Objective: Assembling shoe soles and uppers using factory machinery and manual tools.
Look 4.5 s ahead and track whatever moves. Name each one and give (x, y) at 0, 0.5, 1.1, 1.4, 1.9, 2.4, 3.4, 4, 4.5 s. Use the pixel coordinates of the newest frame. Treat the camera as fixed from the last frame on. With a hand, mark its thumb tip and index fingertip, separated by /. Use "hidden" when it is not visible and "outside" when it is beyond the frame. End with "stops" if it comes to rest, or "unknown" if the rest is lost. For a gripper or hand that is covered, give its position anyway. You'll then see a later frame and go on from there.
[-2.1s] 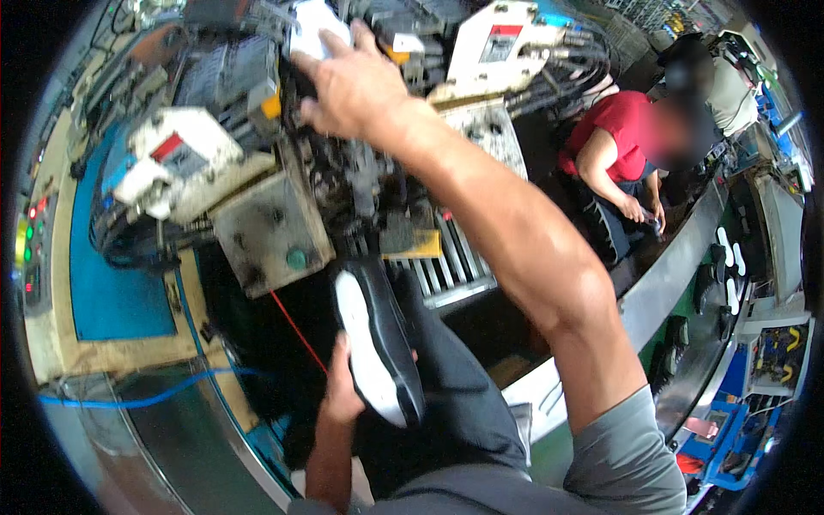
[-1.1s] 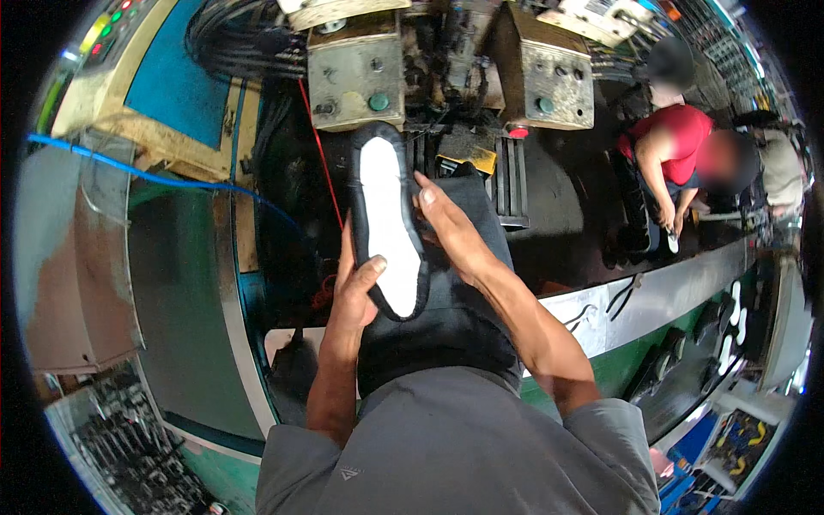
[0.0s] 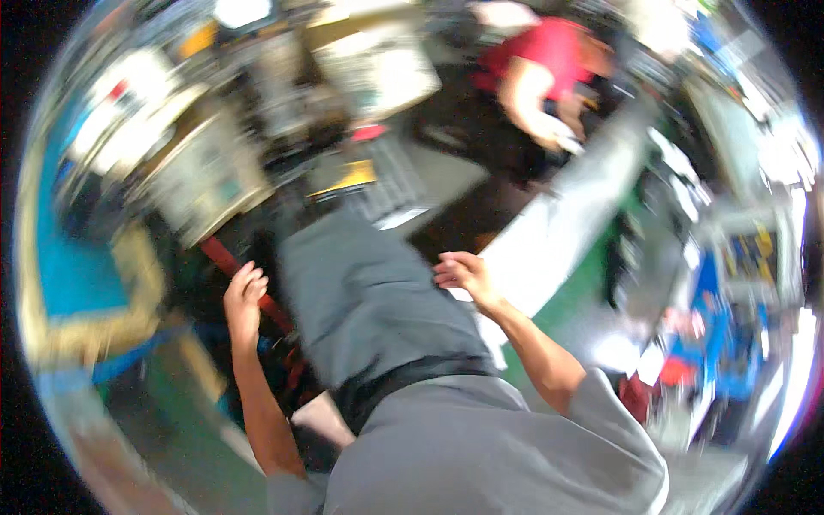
black shoe with white insole: (624, 264) (624, 264) (630, 266) (602, 303) (569, 288) (406, 303) (412, 309) (417, 301) (422, 300)
left hand: (255, 279)/(250, 265) (408, 267)/(415, 257) (285, 282)/(282, 276) (367, 263)/(372, 253) (498, 273)/(490, 238) (375, 246)/(363, 226) (387, 256)/(372, 231) (396, 257)/(380, 230) (377, 260)/(379, 234)
right hand: (448, 264)/(439, 261) (570, 357)/(571, 362) (605, 280)/(621, 281) (566, 314)/(586, 325) (561, 292)/(529, 281) (410, 323)/(421, 272) (386, 290)/(398, 237) (412, 256)/(408, 234) (419, 265)/(415, 242)

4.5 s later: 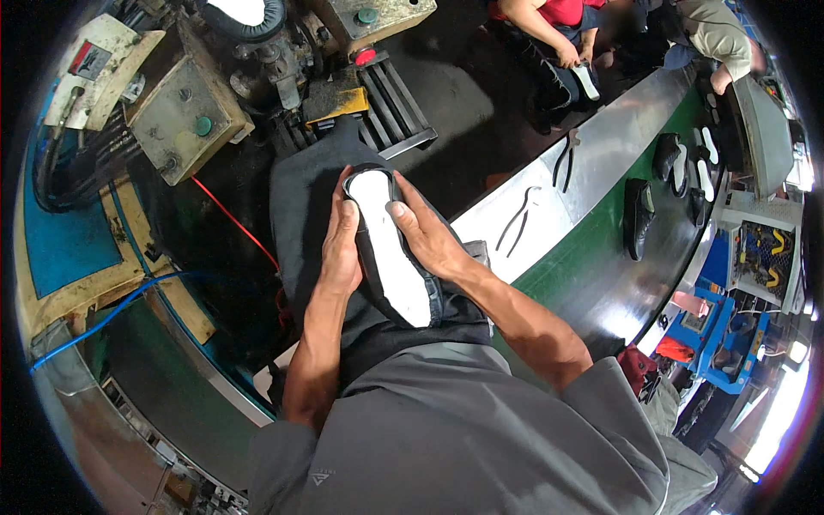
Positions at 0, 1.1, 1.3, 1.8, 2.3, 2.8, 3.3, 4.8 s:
black shoe with white insole: (241, 10) (241, 10) (241, 10) (244, 15) (182, 144) (218, 242) (252, 222) (267, 182)
black shoe with white insole: (391, 247) (376, 231) (380, 221) (369, 35) outside outside outside hidden
left hand: (346, 199)/(354, 169) (323, 178)/(335, 158) (326, 183)/(336, 166) outside (93, 180)/(174, 107) (146, 301)/(206, 218) (188, 229)/(253, 194) (217, 189)/(243, 165)
right hand: (394, 205)/(396, 179) (421, 294)/(389, 278) (427, 289)/(398, 271) (392, 129)/(363, 69) (255, 32)/outside (242, 43)/(216, 9) (219, 8)/outside (305, 213)/(304, 171)

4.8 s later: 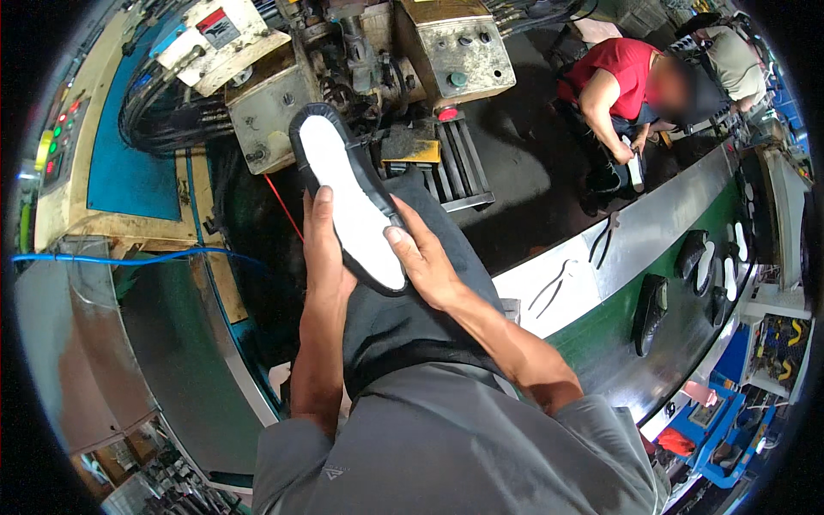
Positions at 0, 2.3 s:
left hand: (316, 190)/(337, 178) (354, 221)/(356, 223)
right hand: (387, 232)/(388, 199) (559, 386)/(574, 400)

